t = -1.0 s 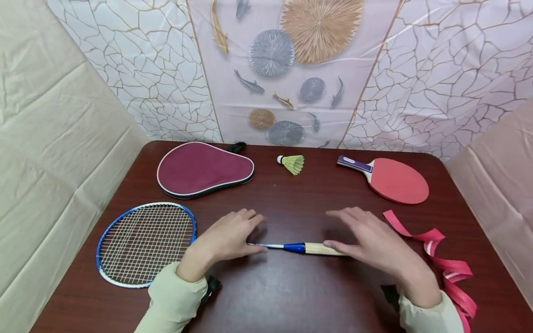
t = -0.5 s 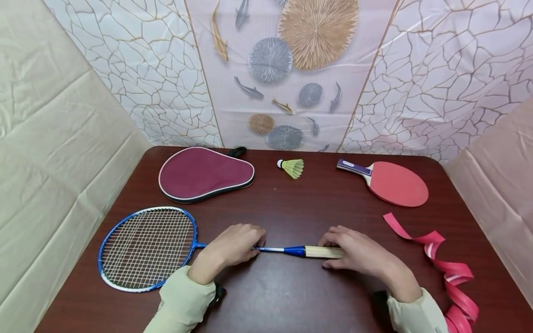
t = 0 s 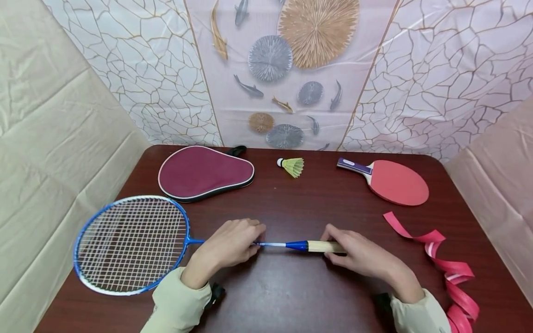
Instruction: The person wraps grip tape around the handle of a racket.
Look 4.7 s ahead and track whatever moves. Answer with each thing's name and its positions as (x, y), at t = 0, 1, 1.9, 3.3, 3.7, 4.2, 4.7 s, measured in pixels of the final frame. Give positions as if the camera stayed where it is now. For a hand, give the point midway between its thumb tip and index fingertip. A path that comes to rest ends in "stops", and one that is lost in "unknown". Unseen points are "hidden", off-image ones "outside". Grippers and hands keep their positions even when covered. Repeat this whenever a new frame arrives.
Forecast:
blue and white badminton racket: (198, 241) (207, 181) (201, 194) (200, 194) (203, 194) stops
pink grip tape: (446, 265) (446, 265) (446, 265) (413, 251) (390, 260) (339, 224) (327, 226)
left hand: (264, 242) (296, 215) (298, 220) (297, 220) (299, 221) stops
right hand: (328, 250) (331, 234) (345, 217) (382, 203) (352, 220) (323, 227) (315, 232)

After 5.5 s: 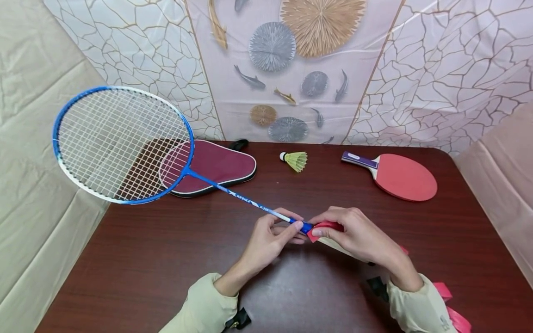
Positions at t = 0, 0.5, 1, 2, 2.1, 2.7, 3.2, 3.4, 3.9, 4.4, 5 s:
blue and white badminton racket: (209, 181) (209, 178) (206, 179) (203, 185) (203, 184) (202, 183) (204, 182) (207, 182) (207, 186) (197, 201) (199, 200)

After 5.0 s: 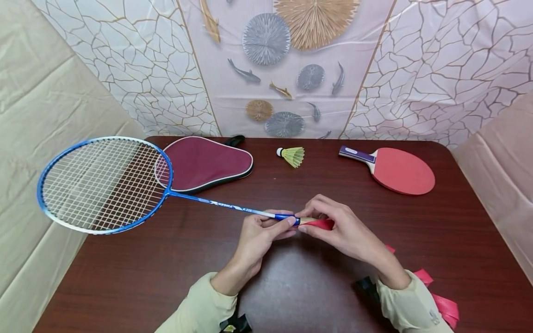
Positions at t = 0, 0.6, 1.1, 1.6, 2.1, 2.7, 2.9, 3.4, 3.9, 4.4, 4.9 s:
blue and white badminton racket: (194, 198) (196, 190) (194, 191) (201, 189) (204, 190) (211, 180) (209, 182) (203, 186) stops
pink grip tape: (321, 224) (330, 238) (335, 230) (336, 221) (333, 219) (330, 225) (331, 224) (331, 225) (335, 228) (337, 224) (334, 220)
left hand: (298, 216) (303, 221) (306, 223) (309, 226) (311, 229) (312, 232) (311, 231) (315, 236) stops
right hand: (305, 225) (321, 243) (328, 239) (323, 228) (318, 225) (316, 232) (316, 232) (316, 235) (325, 239) (324, 229) (319, 226)

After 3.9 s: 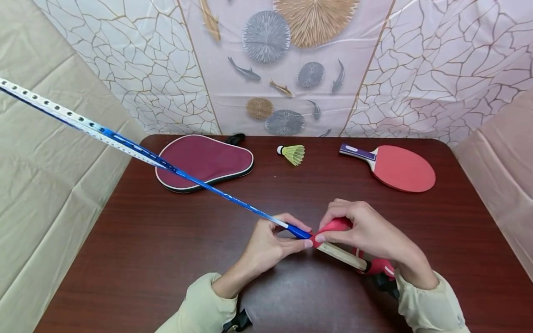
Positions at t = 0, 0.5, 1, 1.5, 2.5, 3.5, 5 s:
blue and white badminton racket: (201, 183) (203, 183) (203, 184) (201, 189) (202, 188) (193, 196) (193, 187)
right hand: (324, 237) (323, 226) (318, 224) (314, 228) (315, 228) (318, 225) (326, 234)

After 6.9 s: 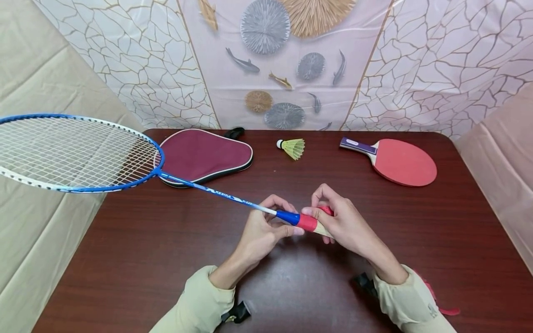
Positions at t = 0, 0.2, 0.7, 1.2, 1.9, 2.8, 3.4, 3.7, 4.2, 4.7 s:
blue and white badminton racket: (187, 183) (194, 178) (197, 174) (202, 176) (198, 174) (204, 163) (224, 146) (212, 148) (211, 148) (202, 158)
left hand: (302, 219) (303, 215) (306, 214) (308, 218) (309, 218) (301, 213) (303, 211) (302, 209) (298, 209) (297, 210)
right hand: (313, 209) (315, 206) (316, 202) (311, 208) (318, 214) (310, 221) (313, 220) stops

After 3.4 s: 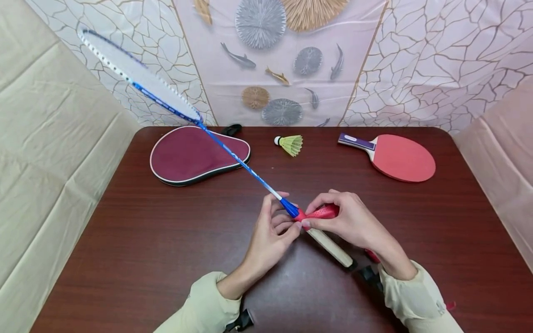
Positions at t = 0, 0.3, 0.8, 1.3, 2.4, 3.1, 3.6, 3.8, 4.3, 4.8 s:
blue and white badminton racket: (220, 143) (208, 146) (206, 146) (198, 156) (192, 161) (191, 158) (191, 163) (193, 160) (198, 158) (192, 158)
left hand: (300, 209) (300, 207) (295, 206) (294, 207) (297, 212) (296, 211) (302, 217) stops

